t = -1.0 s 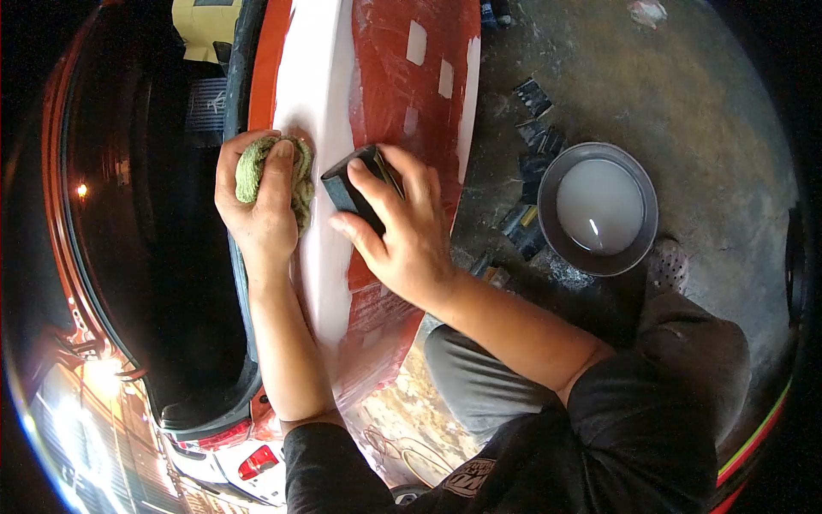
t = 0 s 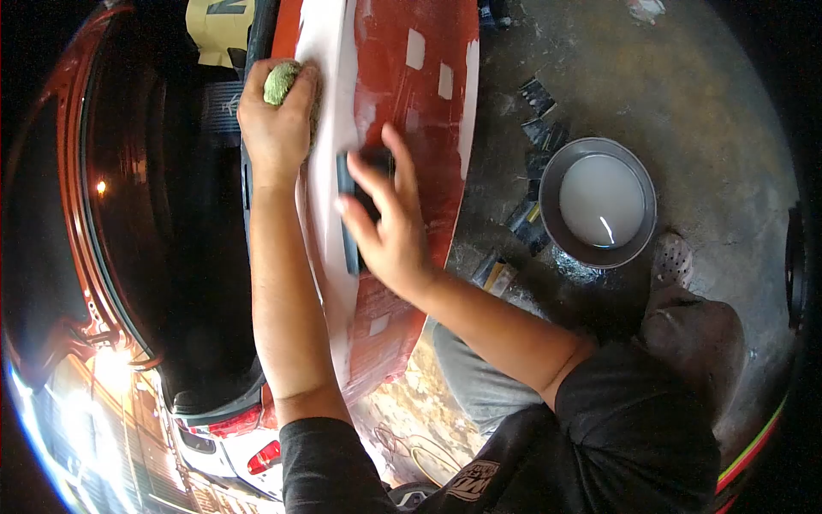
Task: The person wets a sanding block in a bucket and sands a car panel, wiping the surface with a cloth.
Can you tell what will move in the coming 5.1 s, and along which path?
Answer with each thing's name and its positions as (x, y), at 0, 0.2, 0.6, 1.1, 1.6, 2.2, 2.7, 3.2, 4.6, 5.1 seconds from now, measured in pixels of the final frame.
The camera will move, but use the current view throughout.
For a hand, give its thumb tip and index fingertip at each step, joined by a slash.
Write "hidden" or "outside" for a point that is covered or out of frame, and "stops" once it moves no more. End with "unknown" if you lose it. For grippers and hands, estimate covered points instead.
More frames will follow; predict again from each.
black sanding block: (363, 206) (365, 90) (365, 90) (364, 80) (360, 86) (359, 214) (352, 182) (354, 273) (543, 64) (550, 104)
green cloth: (289, 93) (286, 91) (286, 89) (285, 86) (286, 87) (285, 95) (285, 94) (285, 91) (300, 100) outside
left hand: (310, 70)/(297, 69) (310, 70)/(299, 70) (306, 71)/(294, 68) (305, 70)/(291, 69) (303, 69)/(290, 68) (299, 74)/(287, 71) (299, 74)/(289, 72) (309, 62)/(286, 68) (353, 98)/(287, 90) outside
right hand: (337, 193)/(350, 145) (341, 76)/(359, 45) (341, 71)/(355, 43) (350, 56)/(367, 33) (345, 77)/(362, 49) (337, 191)/(347, 153) (336, 151)/(343, 114) (351, 290)/(336, 262) (543, 28)/(579, 36) (552, 74)/(584, 84)

